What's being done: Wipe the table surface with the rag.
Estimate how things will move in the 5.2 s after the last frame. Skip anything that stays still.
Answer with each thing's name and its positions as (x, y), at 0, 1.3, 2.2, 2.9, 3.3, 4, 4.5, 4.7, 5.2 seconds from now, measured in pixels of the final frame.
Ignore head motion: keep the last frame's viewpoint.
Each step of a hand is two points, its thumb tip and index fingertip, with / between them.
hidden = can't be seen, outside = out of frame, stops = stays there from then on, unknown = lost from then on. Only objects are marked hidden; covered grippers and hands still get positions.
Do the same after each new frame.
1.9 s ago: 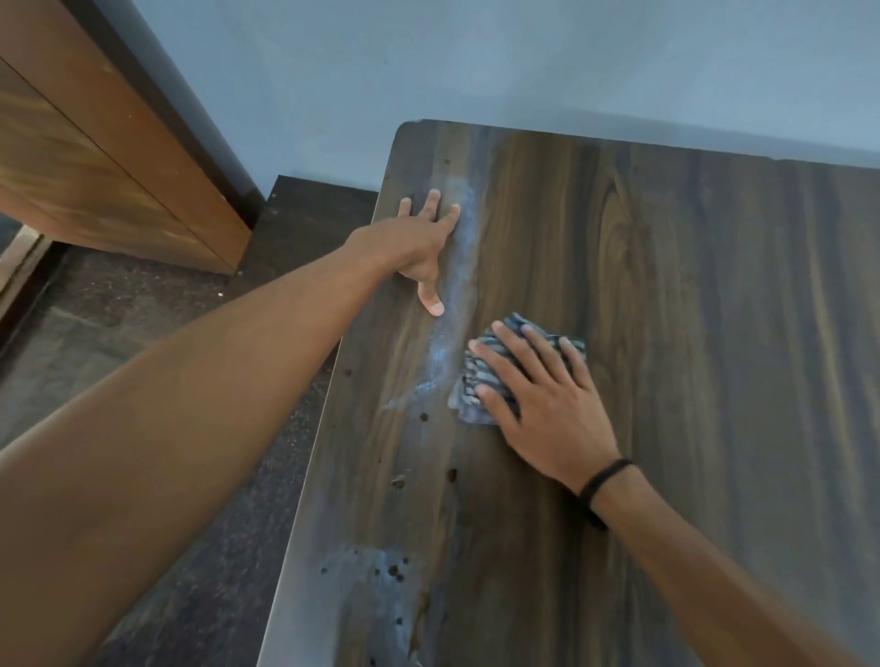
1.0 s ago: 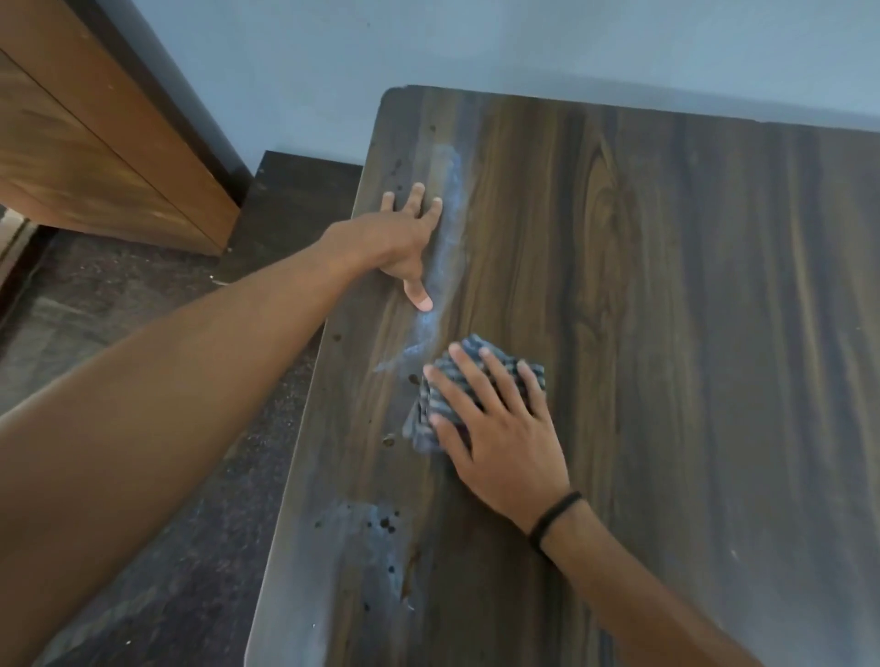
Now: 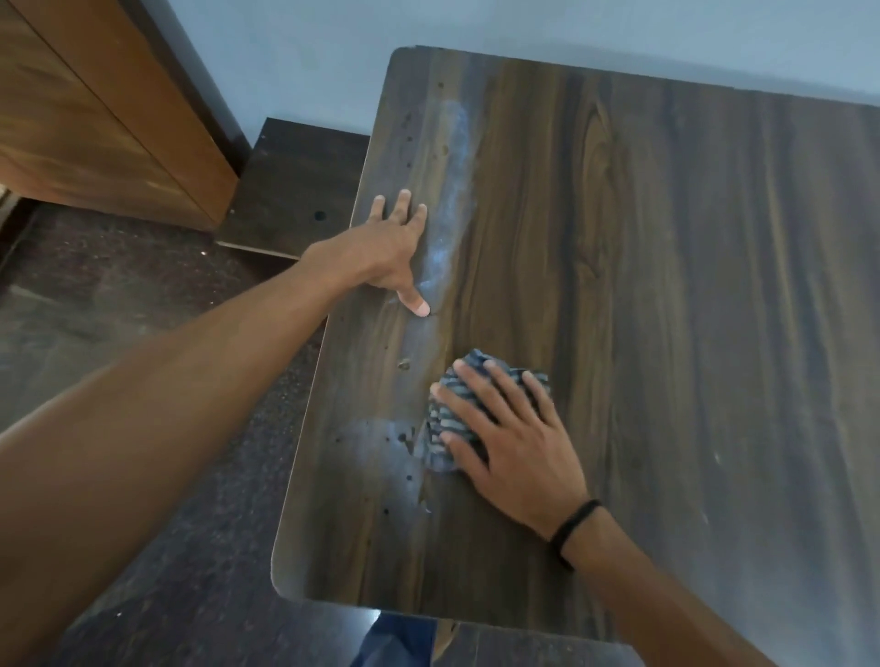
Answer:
blue-grey striped rag: (484, 408) (486, 535) (459, 573) (436, 499) (440, 456) (417, 418) (458, 363) (436, 386) (458, 305)
left hand: (419, 317)/(416, 203) (399, 409)/(412, 288) (402, 408)/(413, 288) (341, 435)/(381, 304) (356, 402)/(385, 275) (372, 348)/(390, 226) (367, 346)/(388, 227) (381, 327)/(396, 210) (389, 312)/(422, 204)
right hand: (454, 435)/(445, 386) (464, 562)/(449, 502) (426, 606)/(415, 544) (408, 519)/(405, 462) (400, 476)/(404, 422) (387, 439)/(386, 387) (432, 376)/(436, 332) (413, 407)/(406, 361) (426, 317)/(433, 279)

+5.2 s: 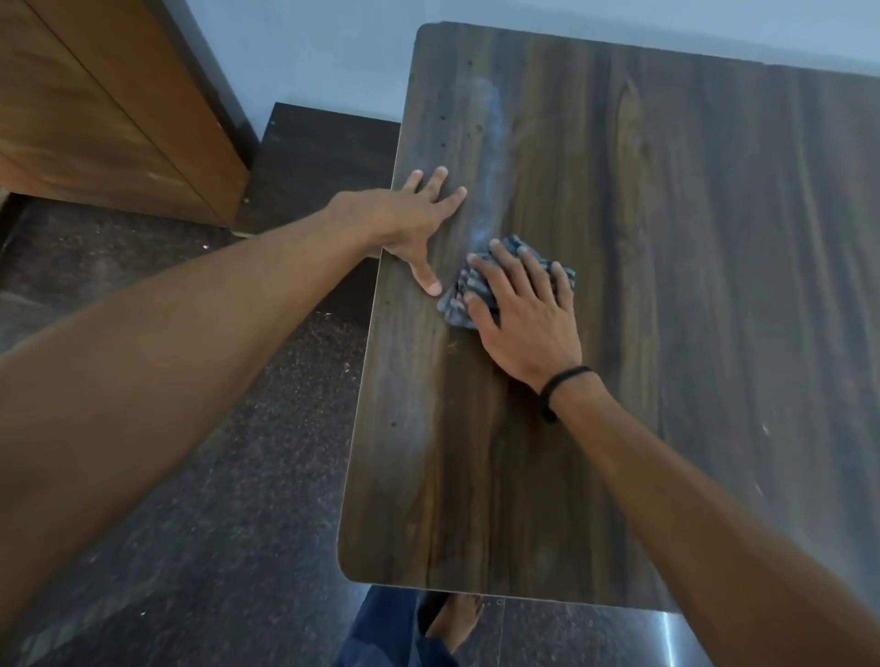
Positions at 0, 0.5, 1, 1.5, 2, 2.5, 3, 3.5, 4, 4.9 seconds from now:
blue-grey striped rag: (505, 285) (510, 267) (514, 258) (503, 238) (529, 160) (528, 164) (533, 103) (525, 99) (519, 57) (517, 50)
left hand: (433, 294)/(461, 184) (431, 292)/(459, 180) (435, 295)/(462, 180) (431, 271)/(452, 157) (442, 202)/(458, 89) (448, 182)/(482, 78) (448, 177)/(469, 69) (441, 149)/(451, 43) stops
right hand: (474, 297)/(476, 259) (485, 276)/(483, 244) (494, 268)/(488, 233) (478, 248)/(477, 214) (502, 165)/(506, 138) (507, 177)/(503, 152) (506, 106)/(511, 85) (507, 104)/(506, 81) (494, 60)/(497, 40) (493, 49)/(496, 30)

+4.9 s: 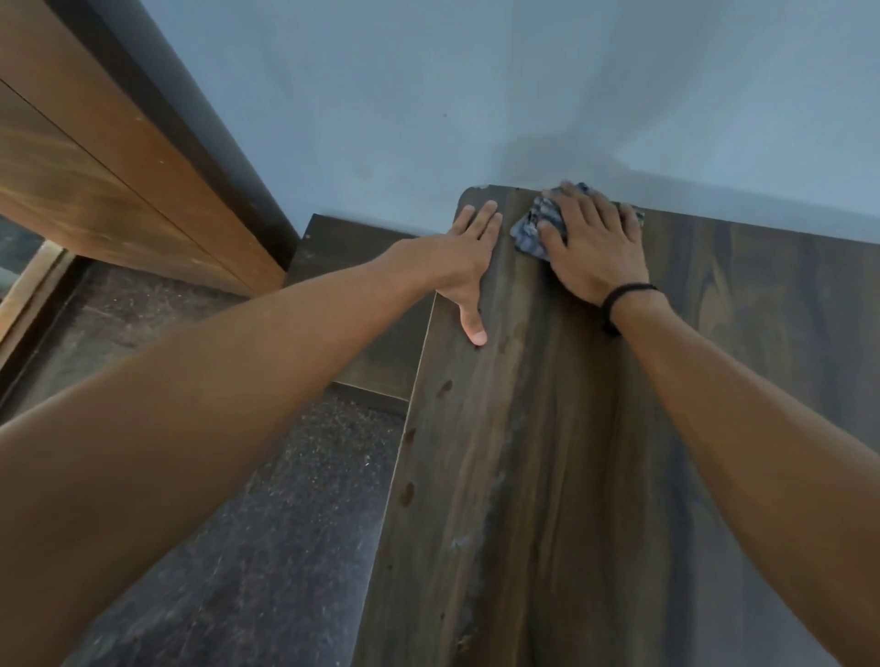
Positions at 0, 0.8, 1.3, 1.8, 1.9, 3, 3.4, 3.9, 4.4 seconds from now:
blue-grey striped rag: (573, 224) (566, 258) (556, 273) (576, 303) (561, 299) (534, 385) (542, 363) (511, 481) (486, 528)
left hand: (478, 341)/(492, 208) (477, 343)/(491, 209) (477, 342)/(489, 207) (464, 338)/(491, 209) (461, 339)/(491, 210) (459, 340)/(493, 210) (458, 339)/(494, 212) (436, 386)/(487, 264) (425, 459)/(498, 322)
right hand: (544, 225)/(550, 195) (546, 265)/(543, 230) (528, 284)/(532, 249) (553, 310)/(553, 273) (530, 308)/(535, 269) (513, 404)/(505, 360) (516, 375)/(517, 334) (489, 503)/(482, 448) (452, 550)/(455, 491)

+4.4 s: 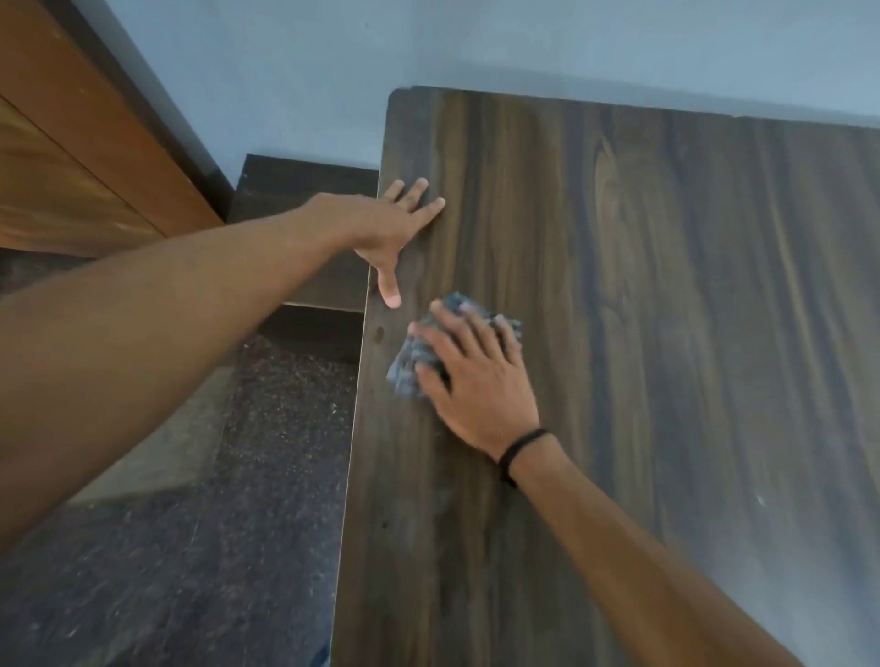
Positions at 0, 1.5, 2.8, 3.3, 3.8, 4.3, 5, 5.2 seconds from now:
blue-grey striped rag: (450, 347) (499, 337) (487, 339) (469, 408) (476, 506) (446, 591) (465, 627) (437, 606)
left hand: (392, 310)/(439, 192) (388, 354)/(415, 233) (383, 375)/(411, 250) (386, 379)/(411, 250) (384, 383)/(420, 282) (398, 422)/(420, 296) (396, 423)/(420, 295) (399, 424)/(429, 293)
right hand: (425, 364)/(420, 326) (481, 353)/(471, 308) (466, 351)/(465, 303) (442, 429)/(446, 376) (449, 529)/(449, 468) (418, 621)/(411, 551) (438, 658)/(429, 588) (405, 633)/(406, 563)

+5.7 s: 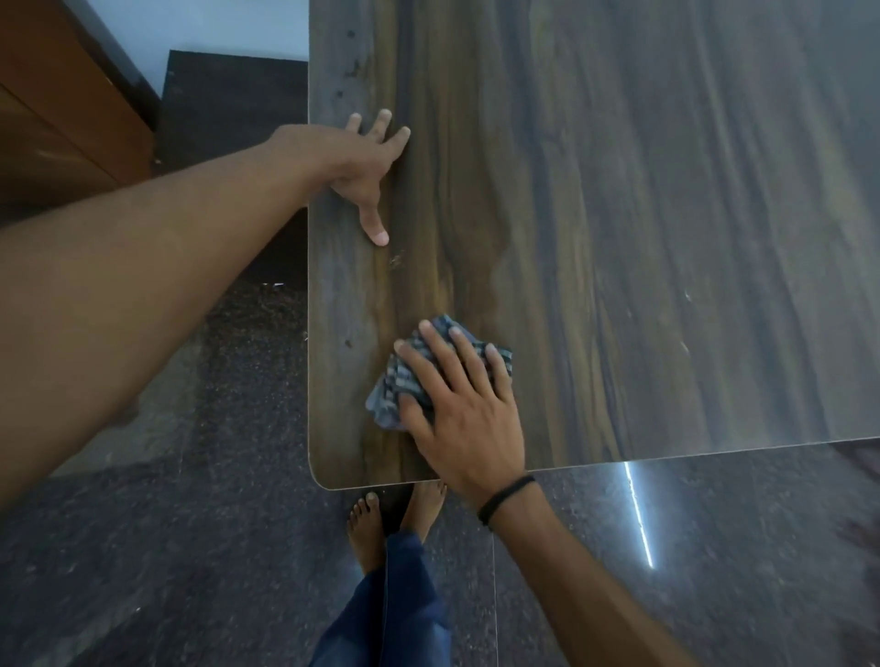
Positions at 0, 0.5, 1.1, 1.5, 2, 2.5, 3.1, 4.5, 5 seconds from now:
blue-grey striped rag: (436, 374) (404, 429) (375, 446) (378, 421) (364, 349) (380, 308) (360, 226) (345, 113) (342, 74)
left hand: (379, 245)/(400, 125) (380, 246)/(402, 128) (381, 244)/(397, 132) (377, 245)/(391, 131) (378, 246)/(385, 139) (378, 233)/(383, 137) (305, 204)/(290, 181) (372, 131)/(370, 83) (370, 95)/(371, 52)
right hand: (410, 395)/(411, 343) (380, 461)/(364, 408) (348, 487)/(321, 435) (356, 451)/(335, 401) (336, 375)/(324, 323) (350, 335)/(339, 285) (331, 248)/(339, 189) (453, 195)/(478, 118) (455, 194)/(480, 116)

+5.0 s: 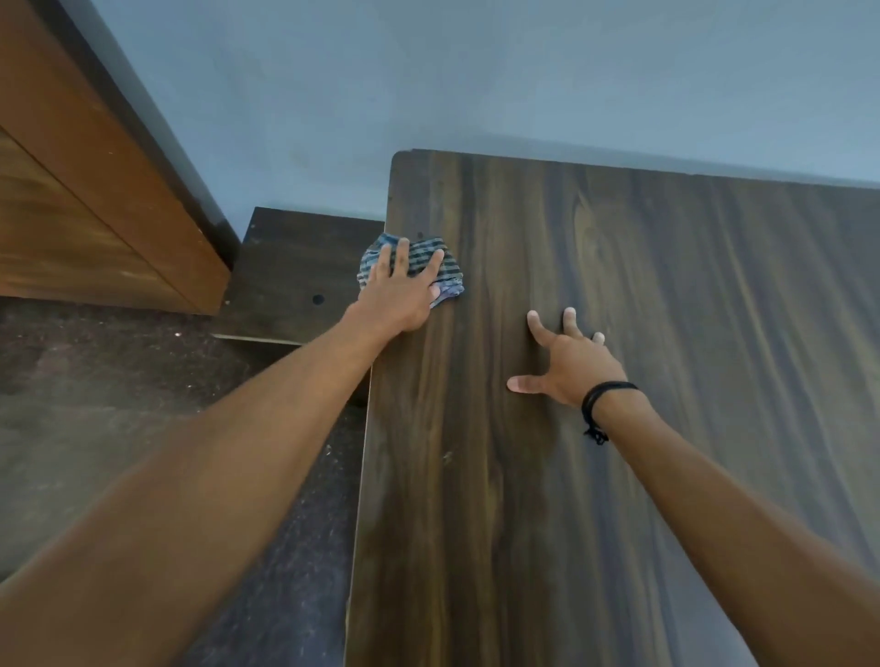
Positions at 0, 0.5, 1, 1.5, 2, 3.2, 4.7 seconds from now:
blue-grey striped rag: (411, 270) (422, 309) (408, 404) (429, 320) (428, 319) (419, 262) (434, 197)
left hand: (435, 289)/(438, 252) (445, 328)/(450, 287) (434, 436)/(442, 378) (455, 336)/(457, 295) (452, 334)/(456, 290) (447, 279)/(448, 241) (458, 210)/(457, 176)
right hand: (507, 382)/(532, 309) (511, 384)/(533, 310) (509, 383)/(532, 313) (508, 384)/(531, 313) (506, 382)/(532, 317) (509, 362)/(515, 279) (496, 319)/(501, 250)

